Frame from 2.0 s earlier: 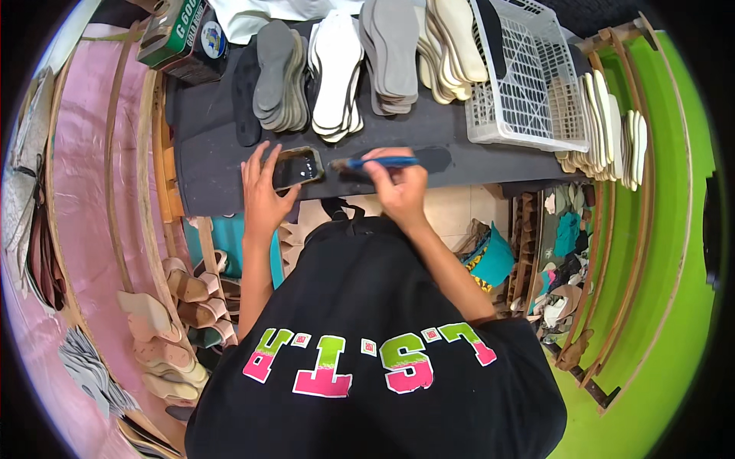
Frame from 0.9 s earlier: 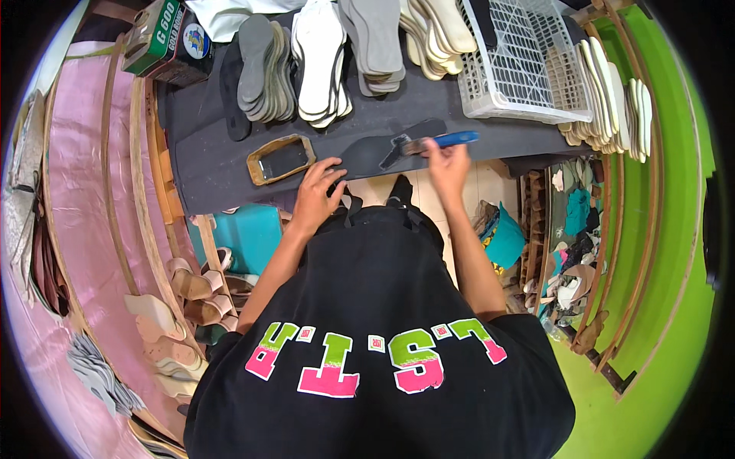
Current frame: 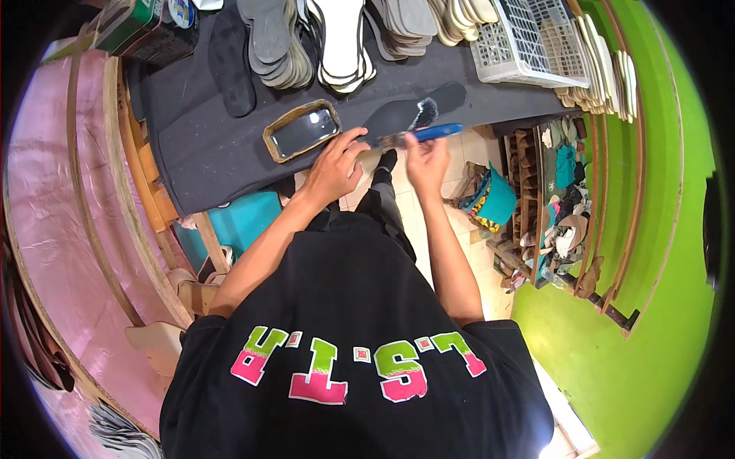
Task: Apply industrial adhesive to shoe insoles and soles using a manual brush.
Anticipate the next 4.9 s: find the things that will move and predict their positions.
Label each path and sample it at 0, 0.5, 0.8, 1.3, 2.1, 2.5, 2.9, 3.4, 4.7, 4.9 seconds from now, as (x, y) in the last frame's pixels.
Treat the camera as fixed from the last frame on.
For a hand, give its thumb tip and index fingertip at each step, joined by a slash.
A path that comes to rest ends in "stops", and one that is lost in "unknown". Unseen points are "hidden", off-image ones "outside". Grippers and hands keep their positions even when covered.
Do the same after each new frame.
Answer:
blue-handled glue brush: (423, 134) (437, 134) (417, 125) (394, 123) (380, 113) (423, 86) (418, 99) (408, 114) (484, 84) (455, 95)
left hand: (357, 164)/(367, 147) (357, 165)/(362, 150) (351, 166)/(354, 158) (351, 165)/(352, 158) (353, 164)/(355, 156) (356, 168)/(367, 142) (355, 167)/(366, 139) (352, 169)/(364, 140) (358, 158)/(354, 143) (358, 153)/(353, 143)
right hand: (407, 135)/(418, 133) (418, 127)/(428, 128) (398, 122)/(409, 122) (376, 128)/(384, 125) (375, 114)/(386, 111) (403, 91)/(414, 92) (400, 102)/(410, 103) (395, 115)/(405, 116) (470, 88)/(478, 84) (452, 96)/(461, 91)

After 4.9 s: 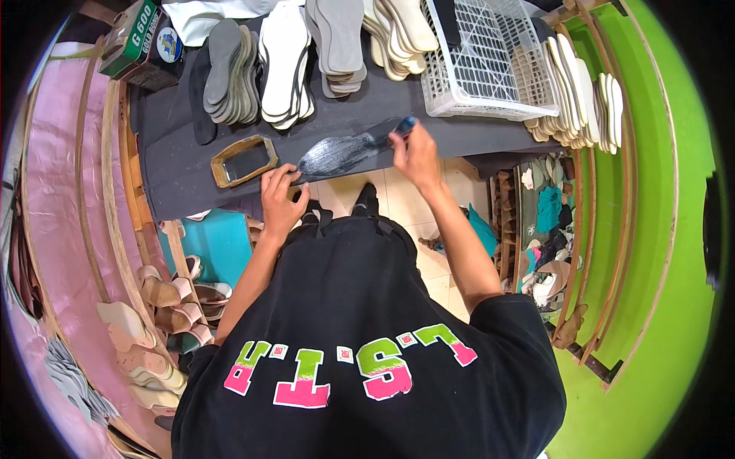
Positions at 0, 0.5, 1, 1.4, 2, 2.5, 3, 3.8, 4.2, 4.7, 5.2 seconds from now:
blue-handled glue brush: (401, 130) (417, 109) (386, 117) (371, 122) (395, 114) (420, 108) (422, 108) (414, 103) (408, 106) (385, 131) (390, 129)
right hand: (397, 130)/(407, 126) (400, 118)/(409, 114) (376, 124)/(388, 120) (361, 129)/(373, 123) (382, 121)/(392, 118) (414, 111)/(422, 109) (412, 111)/(420, 108) (405, 105)/(410, 103) (401, 108)/(403, 105) (375, 134)/(378, 132) (378, 132)/(385, 133)

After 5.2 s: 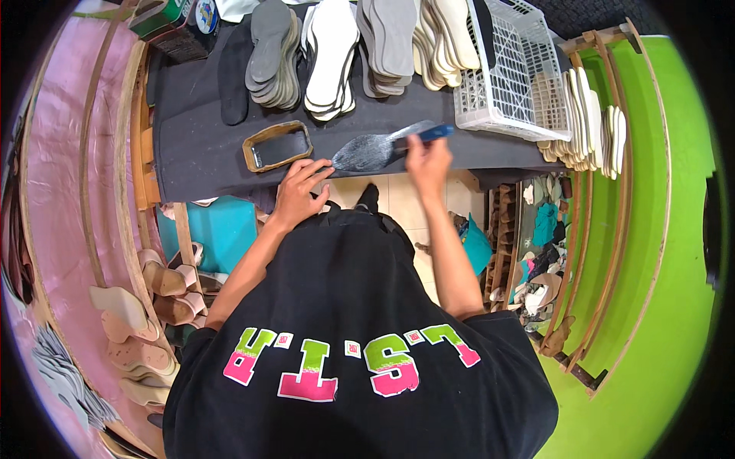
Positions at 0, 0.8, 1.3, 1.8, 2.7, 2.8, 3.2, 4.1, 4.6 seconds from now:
blue-handled glue brush: (423, 137) (352, 159) (363, 157) (373, 137) (353, 161) (405, 132) (380, 148) (313, 129) (309, 121)
left hand: (327, 188)/(332, 170) (324, 198)/(330, 181) (322, 199)/(322, 190) (322, 196)/(321, 189) (325, 186)/(324, 180) (326, 186)/(324, 181) (323, 185)/(322, 180) (278, 175)/(276, 163) (315, 186)/(317, 177)
right hand: (411, 137)/(417, 140) (355, 156)/(367, 155) (368, 156)/(375, 156) (369, 135)/(379, 138) (369, 155)/(373, 151) (394, 139)/(401, 139) (381, 152)/(387, 149) (309, 130)/(312, 123) (351, 125)/(357, 90)

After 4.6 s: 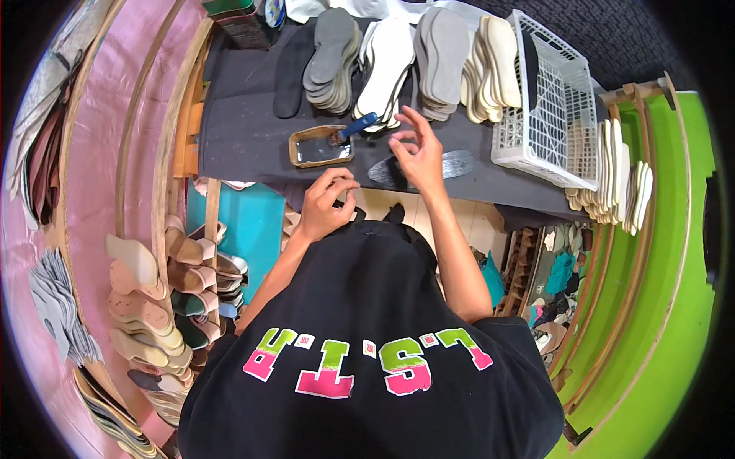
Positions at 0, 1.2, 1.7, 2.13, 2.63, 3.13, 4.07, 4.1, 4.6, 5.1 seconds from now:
black insole: (421, 169) (486, 158) (527, 84) (513, 73) (521, 84) (533, 70) stops
left hand: (349, 192)/(353, 184) (436, 176)/(437, 133) (538, 36)/(524, 34) (529, 32)/(516, 30) (542, 49)/(529, 31) (443, 183)/(443, 161) (283, 125)/(276, 115) (282, 122)/(277, 114) (281, 111)/(283, 107) (260, 83)/(295, 85)
right hand: (393, 142)/(404, 110) (528, 165)/(537, 142) (533, 146)/(530, 127) (517, 120)/(513, 107) (531, 123)/(526, 109) (477, 142)/(477, 129) (298, 136)/(292, 106) (296, 132)/(293, 103) (294, 128)/(300, 110) (273, 122)/(274, 110)

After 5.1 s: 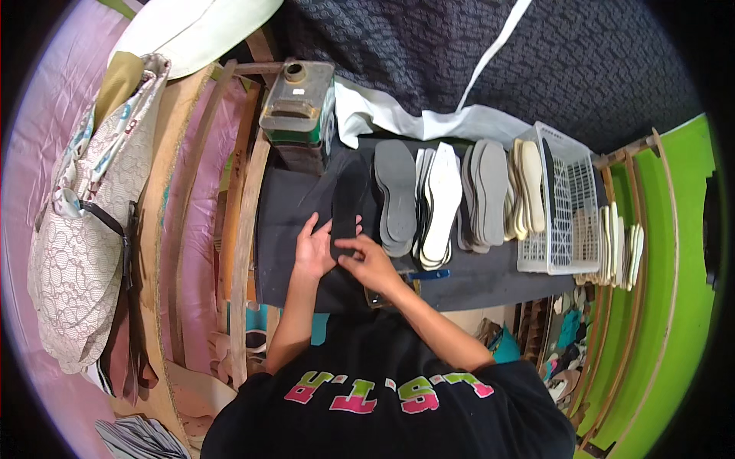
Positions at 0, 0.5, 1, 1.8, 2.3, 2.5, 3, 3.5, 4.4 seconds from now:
blue-handled glue brush: (425, 275) (425, 275) (425, 275) (420, 269) (413, 288) (420, 300) (486, 292) (507, 285) (493, 285)
black insole: (347, 210) (387, 244) (463, 303) (457, 288) stops
small rectangular glue tray: (378, 295) (378, 295) (378, 295) (383, 281) (385, 281) stops
left hand: (315, 213)/(347, 214) (307, 224)/(333, 218) (413, 314)/(408, 302) (374, 297)/(357, 266) (383, 298)/(372, 264) (381, 295)/(371, 263) (379, 293)/(374, 266) (419, 308)/(416, 285) (410, 307)/(414, 295)
right hand: (339, 261)/(336, 246) (445, 270)/(449, 248) (499, 291)/(496, 283) (414, 273)/(418, 251) (409, 286)/(409, 277) (411, 298)/(412, 289) (475, 286)/(476, 279) (495, 279)/(496, 275) (475, 284)/(478, 278)

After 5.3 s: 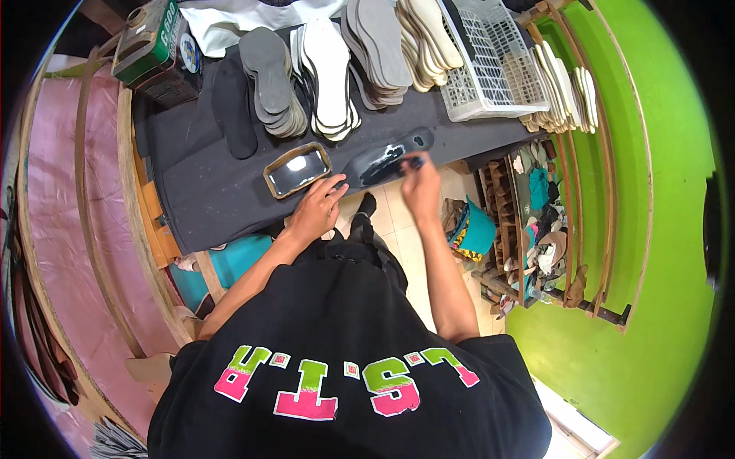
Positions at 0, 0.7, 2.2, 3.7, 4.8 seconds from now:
blue-handled glue brush: (411, 164) (394, 171) (354, 164) (436, 130) (429, 138)
left hand: (334, 204)/(347, 187) (333, 211)/(343, 187) (333, 204)/(337, 191) (338, 200)/(333, 189) (333, 188)/(326, 186)
right hand: (402, 170)/(402, 163) (382, 180)/(383, 172) (354, 164)/(354, 158) (426, 135)/(428, 129) (426, 140)/(427, 136)

